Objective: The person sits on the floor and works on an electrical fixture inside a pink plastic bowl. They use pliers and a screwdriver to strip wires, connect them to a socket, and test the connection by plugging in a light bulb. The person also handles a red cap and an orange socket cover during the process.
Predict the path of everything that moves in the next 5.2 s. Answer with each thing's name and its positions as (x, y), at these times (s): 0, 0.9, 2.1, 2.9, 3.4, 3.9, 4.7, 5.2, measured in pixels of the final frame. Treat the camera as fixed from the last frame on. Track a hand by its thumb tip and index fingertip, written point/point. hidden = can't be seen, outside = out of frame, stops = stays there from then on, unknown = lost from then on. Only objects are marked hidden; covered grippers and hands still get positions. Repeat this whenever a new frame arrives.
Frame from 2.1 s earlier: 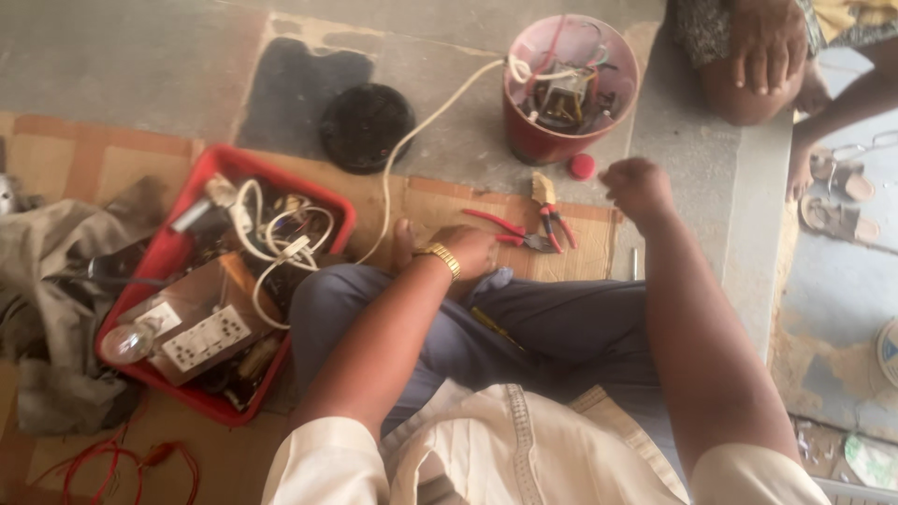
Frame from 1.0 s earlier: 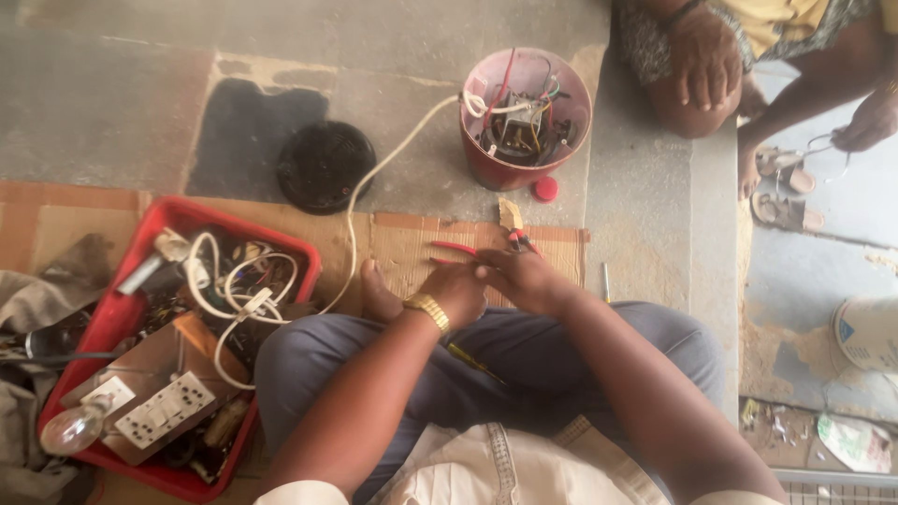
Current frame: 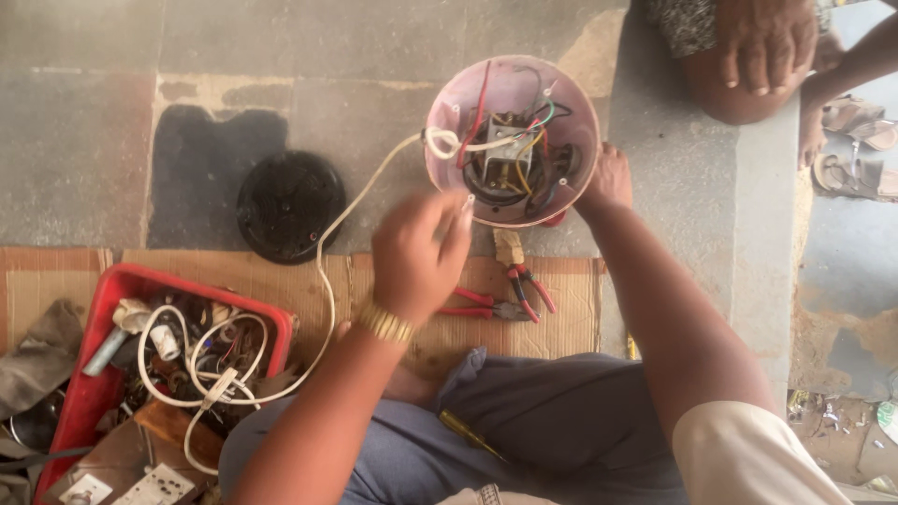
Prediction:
small metal terminal piece: hidden hidden hidden hidden hidden (524, 228) (480, 261) (465, 273)
red wire: (481, 98) hidden hidden (456, 183) (455, 197) (479, 199) stops
left hand: (464, 214)/(460, 195) (511, 103)/(511, 100) (481, 110)/(477, 110) (416, 199)/(417, 194) (436, 220)/(439, 215) (438, 256)/(432, 234) (418, 252)/(422, 247) (452, 268)/(445, 265)
right hand: (565, 170)/(579, 152) (567, 85)/(552, 85) (531, 126)/(533, 109) (583, 161)/(581, 161) (664, 121)/(658, 118) (545, 230)/(536, 223) (495, 268)/(495, 266) (488, 269)/(484, 265)

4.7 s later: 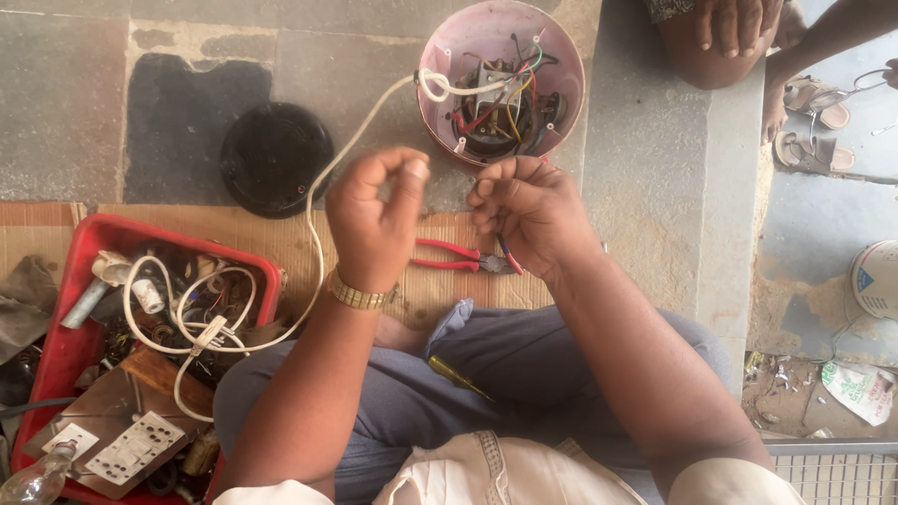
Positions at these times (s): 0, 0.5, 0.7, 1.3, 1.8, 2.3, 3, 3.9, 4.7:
small metal terminal piece: (474, 178) (461, 186) (459, 188) (486, 170) (454, 195) (460, 186) (452, 196) stops
left hand: (418, 162)/(422, 158) (450, 177)/(443, 175) (447, 177)/(443, 175) (397, 160)/(398, 151) (438, 194)/(435, 188) (448, 187)/(445, 184) stops
right hand: (487, 185)/(488, 183) (482, 185)/(477, 183) (479, 183)/(476, 182) (494, 171)/(491, 175) (470, 188)/(468, 186) (479, 180)/(473, 178) (472, 200)/(465, 183) (474, 195)/(474, 181) (466, 200)/(467, 186)

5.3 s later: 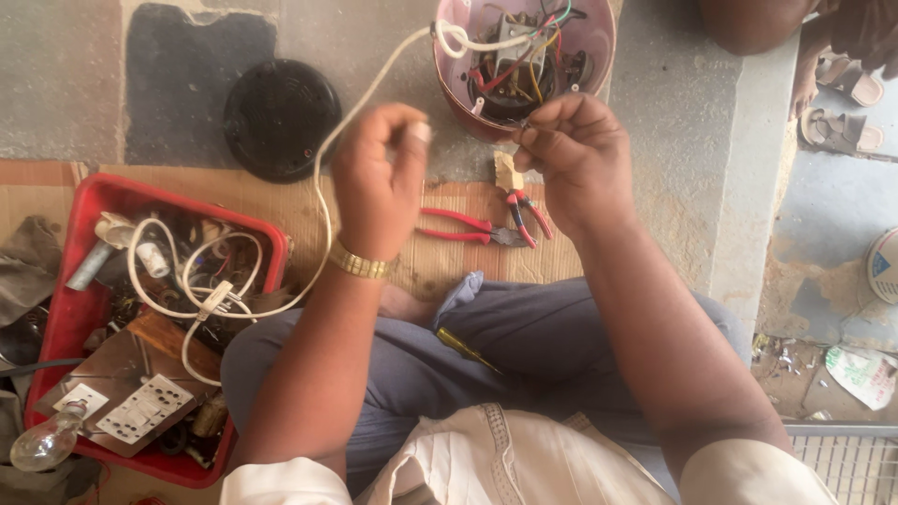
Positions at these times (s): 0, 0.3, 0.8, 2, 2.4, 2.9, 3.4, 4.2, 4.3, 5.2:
red and black handled combination pliers: (521, 205) (521, 205) (517, 217) (424, 190) (434, 194) (427, 199) (423, 223) (502, 247) stops
small metal terminal piece: (522, 129) (488, 155) hidden (372, 179) (343, 169) (305, 157) (268, 145) (487, 150) (494, 144) (559, 93)
left hand: (425, 127)/(421, 117) (476, 155)/(482, 140) (375, 170)/(366, 152) (352, 180)/(362, 175) (364, 172)/(371, 180) (273, 146)/(286, 159) (247, 149)/(265, 148) (476, 151)/(470, 141) (508, 129)/(481, 102) (550, 86)/(540, 96)
right hand: (530, 132)/(537, 120) (485, 161)/(496, 148) (517, 233)/(516, 195) (475, 192)/(460, 186) (485, 197)/(470, 192) (469, 207)/(466, 201) (460, 235)/(435, 216) (505, 145)/(504, 137) (554, 112)/(555, 107) (574, 93)/(573, 86)

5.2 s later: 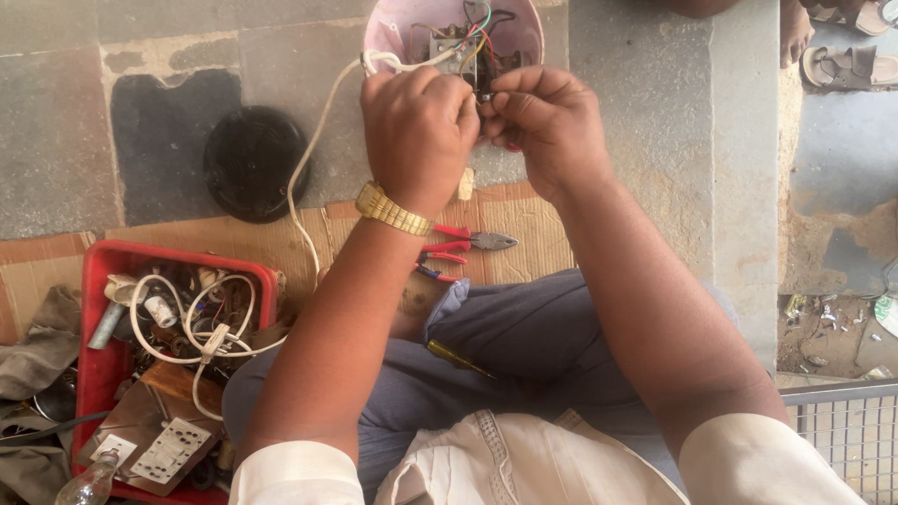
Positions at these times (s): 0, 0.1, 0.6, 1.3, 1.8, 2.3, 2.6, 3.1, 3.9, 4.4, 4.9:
left hand: (472, 93)/(462, 104) (471, 94)/(459, 109) (469, 96)/(458, 114) (474, 97)/(463, 107) (471, 96)/(461, 108) (467, 106)/(458, 113) (466, 104)/(459, 107) (463, 108)/(460, 107) (460, 112)/(457, 101) (459, 117)/(461, 113) (456, 109)/(458, 102)
right hand: (505, 93)/(503, 86) (502, 95)/(500, 88) (500, 92)/(498, 86) (502, 92)/(497, 86) (501, 90)/(496, 84) (495, 98)/(493, 91) (493, 98)/(491, 92) (491, 104)/(489, 97) stops

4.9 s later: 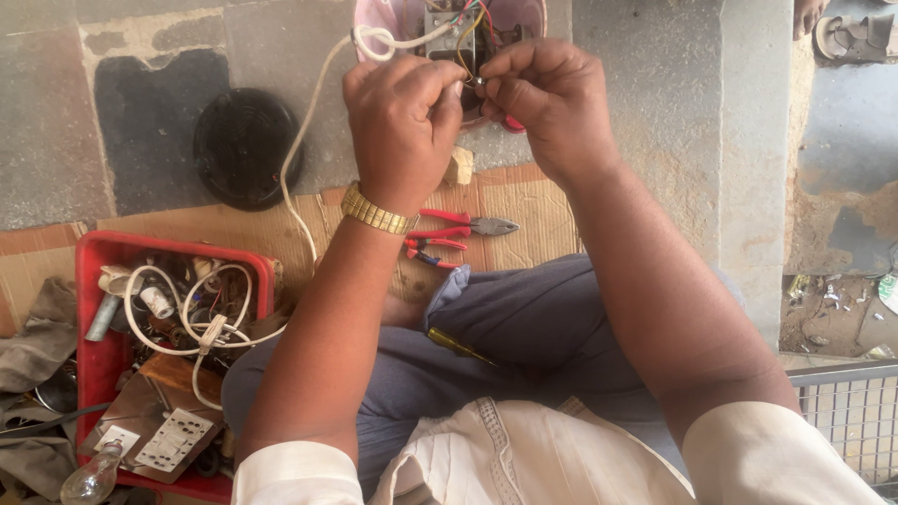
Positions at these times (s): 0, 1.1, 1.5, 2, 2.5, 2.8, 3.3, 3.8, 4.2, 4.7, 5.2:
translucent yellow tester screwdriver: (455, 342) (455, 342) (455, 342) (455, 342) (455, 342) (459, 357) (427, 329) (370, 173) (408, 128) (413, 120) (420, 140)
small metal terminal piece: (476, 81) (475, 86) (472, 87) (391, 105) (314, 123) (311, 137) (314, 135) (344, 131) (371, 142) (398, 146) (393, 149)
red wire: hidden hidden hidden (400, 100) (343, 108) (344, 111) (357, 114) (382, 114) (383, 114) (390, 109) (393, 111)
left hand: (455, 84)/(457, 76) (454, 85)/(462, 86) (457, 93)/(463, 56) (381, 82)/(380, 48) (283, 120)/(284, 112) (285, 117)/(284, 115) (295, 127)/(287, 119) (328, 129)/(316, 120) (353, 134)/(343, 126) (388, 148)/(376, 143) (384, 150)/(369, 154)
right hand: (492, 82)/(490, 74) (489, 79)/(492, 82) (485, 80)/(494, 40) (471, 99)/(475, 83) (437, 343)/(432, 324) (433, 346)/(420, 328) (419, 310)/(397, 298) (404, 173)/(394, 147) (422, 145)/(423, 116) (405, 133)/(411, 139) (408, 154)/(414, 144)

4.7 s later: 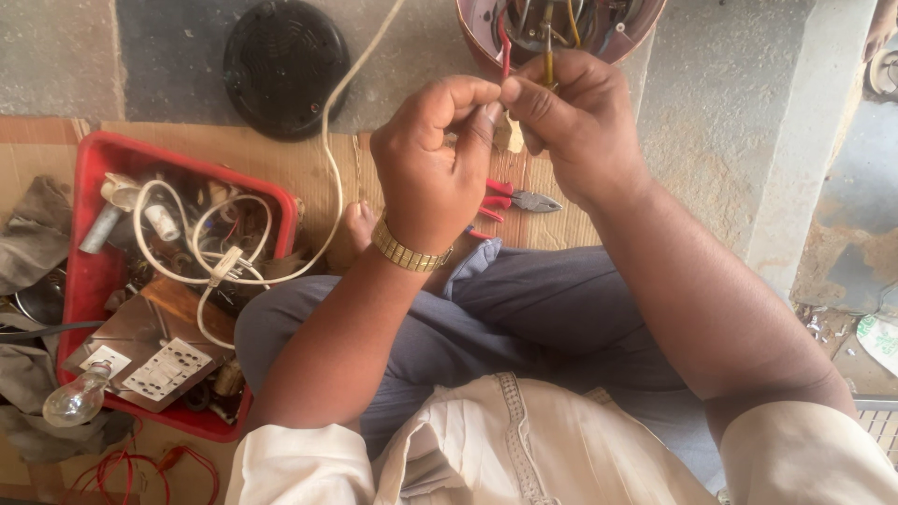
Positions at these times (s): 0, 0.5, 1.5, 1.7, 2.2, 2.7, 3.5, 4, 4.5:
red and black handled combination pliers: (481, 222) (481, 222) (481, 222) (439, 204) (450, 218) (655, 117) (712, 37) (679, 12) (568, 82)
translucent yellow tester screwdriver: (549, 70) (543, 95) (436, 255) (439, 261) (439, 261) hidden hidden hidden hidden
small metal terminal piece: (502, 98) (494, 100) (397, 69) (397, 74) (397, 77) (399, 78) (397, 82) (399, 82) (429, 85)
red wire: (505, 53) (506, 56) (440, 51) (435, 56) (435, 57) (445, 55) (441, 61) (446, 59) (464, 60)
left hand: (495, 98)/(488, 90) (486, 99)/(472, 101) (382, 55)/(373, 38) (381, 56)/(371, 43) (383, 59)/(372, 46) (385, 61)/(376, 43) (383, 71)/(372, 55) (388, 70)/(374, 53) (414, 72)/(401, 63)
right hand: (512, 84)/(511, 93) (507, 109)/(515, 99) (446, 252)/(437, 229) (459, 226)/(463, 211) (465, 234)/(461, 206) (644, 143)/(626, 115) (688, 88)/(711, 36) (685, 63)/(691, 9) (570, 155)/(568, 119)

